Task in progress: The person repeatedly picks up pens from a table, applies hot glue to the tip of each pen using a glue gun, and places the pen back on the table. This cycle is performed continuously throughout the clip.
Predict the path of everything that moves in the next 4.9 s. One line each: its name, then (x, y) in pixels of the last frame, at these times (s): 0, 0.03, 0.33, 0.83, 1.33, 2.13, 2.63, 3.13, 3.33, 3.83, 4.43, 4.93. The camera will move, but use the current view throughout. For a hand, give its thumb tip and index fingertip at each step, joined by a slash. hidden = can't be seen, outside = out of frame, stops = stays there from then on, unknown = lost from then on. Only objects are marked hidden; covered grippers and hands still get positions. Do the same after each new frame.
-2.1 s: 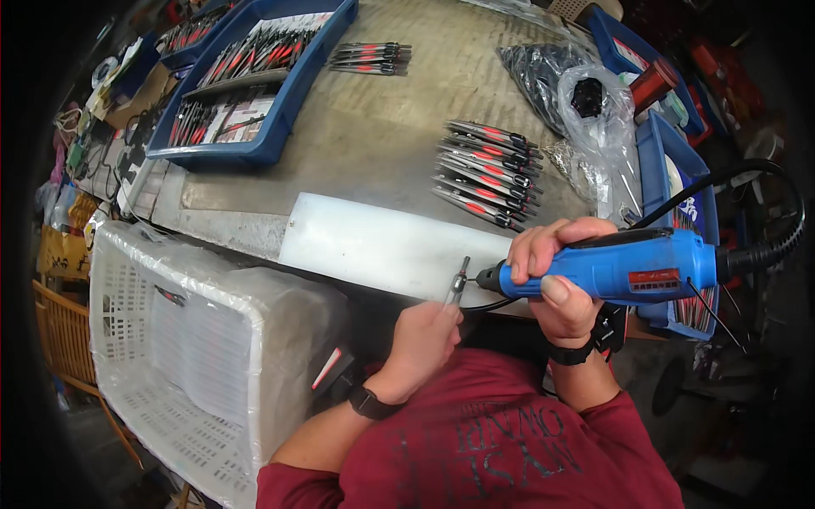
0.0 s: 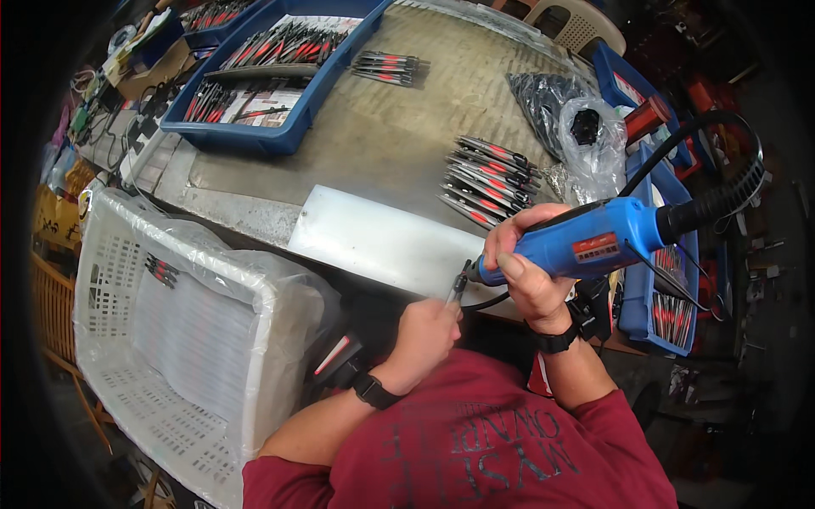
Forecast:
blue electric tool (glue gun / screwdriver): (576, 242) (575, 242) (579, 248) (572, 239) (531, 225) (638, 289) (636, 289) (632, 280) (630, 276) (625, 267) stops
red and silver pen-like compass: (458, 286) (458, 287) (459, 285) (458, 286) (455, 292) (508, 148) (513, 154) (501, 151) stops
left hand: (456, 306)/(459, 323) (456, 306)/(458, 323) (457, 305)/(459, 321) (456, 303)/(458, 322) (456, 306)/(459, 329) (488, 156)/(486, 141) (500, 156)/(494, 151) (451, 104)/(448, 100) (389, 83)/(389, 70) stops
right hand: (500, 264)/(520, 213) (500, 264)/(519, 213) (503, 268)/(519, 217) (477, 262)/(498, 222) (455, 257)/(469, 221) (598, 290)/(617, 254) (604, 295)/(614, 262) (604, 287)/(613, 255) (606, 285)/(612, 253) (601, 273)/(606, 244) (598, 272)/(604, 245) (592, 273)/(599, 246)

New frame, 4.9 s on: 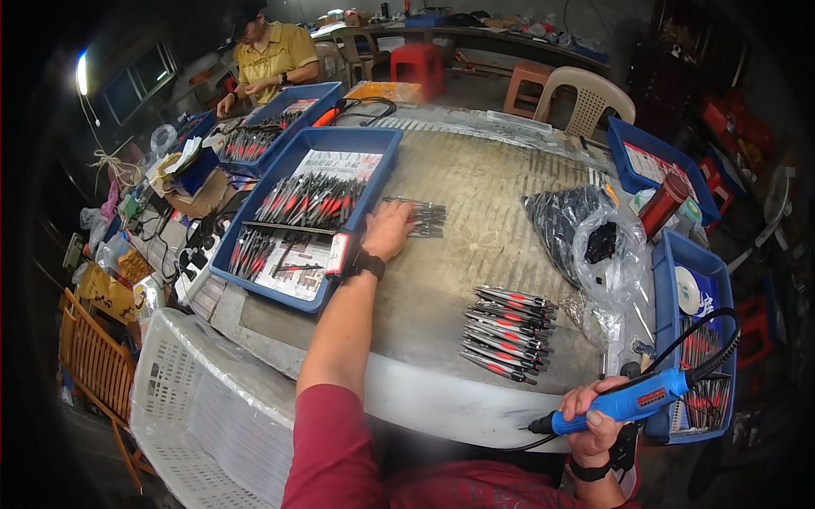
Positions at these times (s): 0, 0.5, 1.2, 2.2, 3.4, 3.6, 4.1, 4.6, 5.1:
blue electric tool (glue gun / screwdriver): (621, 405) (620, 403) (628, 414) (589, 436) (573, 432) (568, 427) (550, 417) (558, 416) (554, 409)
red and silver pen-like compass: (419, 234) (420, 233) (478, 379) (476, 427) stops
left hand: (411, 227)/(410, 215) (412, 223)/(408, 213) (470, 392)/(477, 392) (475, 439)/(478, 452) stops
right hand: (591, 415)/(605, 383) (591, 417)/(605, 384) (591, 425)/(614, 388) (537, 448)/(570, 398) (515, 443)/(545, 398) (491, 436)/(516, 402) (480, 430)/(487, 411) (493, 434)/(510, 396) (480, 424)/(493, 398)

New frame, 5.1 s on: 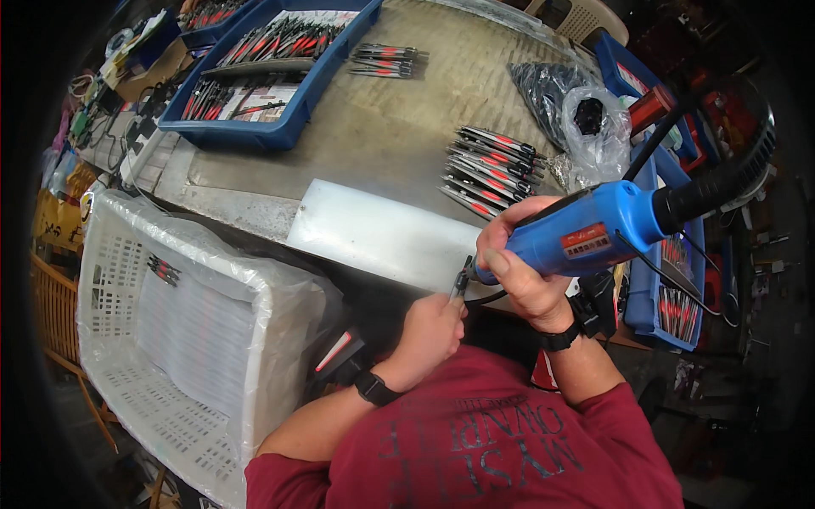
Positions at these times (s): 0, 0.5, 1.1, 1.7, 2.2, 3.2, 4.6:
blue electric tool (glue gun / screwdriver): (573, 234) (539, 210) (641, 277) (639, 284) (638, 280) (633, 271) (612, 274)
red and silver pen-like compass: (460, 282) (460, 288) (477, 166) (510, 145) (500, 140) stops
red and silver pen-like compass: (379, 73) (379, 73) (379, 73) (379, 73) (379, 73) (430, 89) (461, 282)
left hand: (460, 299)/(464, 317) (460, 300)/(464, 321) (472, 175)/(468, 167) (498, 169)/(505, 160) (460, 117)/(463, 107) (427, 99)/(416, 96) (459, 300)/(461, 317)
right hand: (482, 253)/(499, 218) (459, 248)/(476, 201) (604, 277)/(618, 240) (605, 286)/(620, 254) (612, 285)/(620, 252) (606, 276)/(617, 239) (553, 286)/(583, 228)

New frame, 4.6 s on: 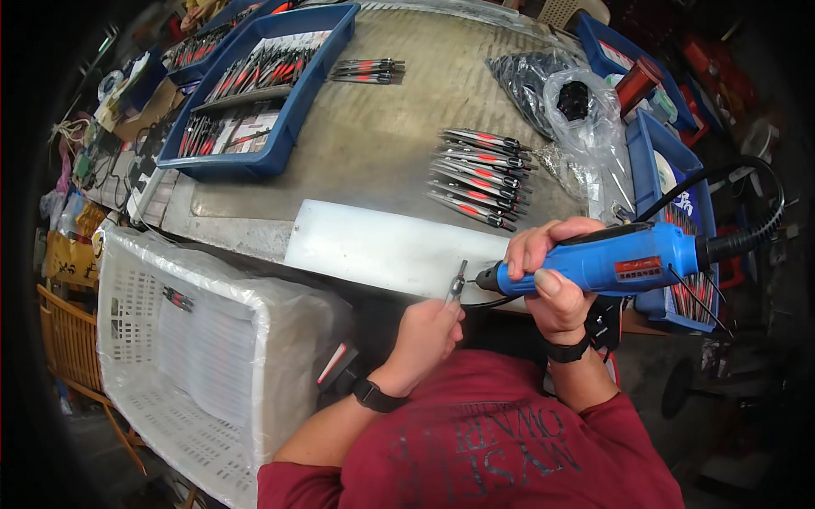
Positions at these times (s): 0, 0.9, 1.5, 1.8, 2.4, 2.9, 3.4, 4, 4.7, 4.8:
blue electric tool (glue gun / screwdriver): (599, 263) (589, 259) (563, 243) (553, 231) (560, 232) (551, 228) (535, 212) (636, 260) stops
red and silver pen-like compass: (456, 285) (457, 286) (458, 287) (458, 286) (458, 284) (458, 287) (457, 288) (462, 164) (486, 139) (486, 138)
left hand: (457, 303)/(461, 320) (459, 303)/(464, 320) (459, 307)/(464, 327) (461, 304)/(465, 319) (461, 300)/(465, 318) (459, 305)/(465, 327) (462, 302)/(464, 319) (455, 180)/(445, 173) (489, 184)/(497, 168) (488, 184)/(497, 166)
right hand: (534, 282)/(563, 218) (521, 279)/(550, 218) (466, 272)/(493, 232) (465, 265)/(475, 228) (479, 265)/(506, 204) (454, 259)/(473, 212) (450, 256)/(463, 211) (587, 265)/(608, 220) (597, 268)/(607, 231) (599, 270)/(609, 233)

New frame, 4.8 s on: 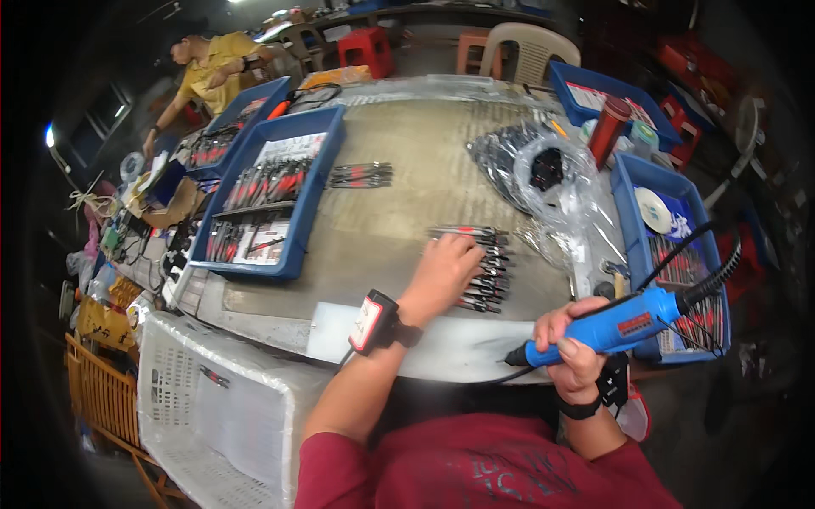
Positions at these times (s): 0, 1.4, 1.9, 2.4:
blue electric tool (glue gun / screwdriver): (604, 330) (591, 307) (597, 319) (583, 333)
red and silver pen-like compass: (359, 186) (374, 187) (440, 266) (449, 359)
left hand: (474, 271)/(479, 254) (365, 182)/(361, 174) (446, 279)/(447, 274) (448, 378)/(454, 389)
right hand: (562, 344)/(574, 305) (561, 327)/(573, 291) (561, 336)/(578, 296) (539, 349)/(562, 302)

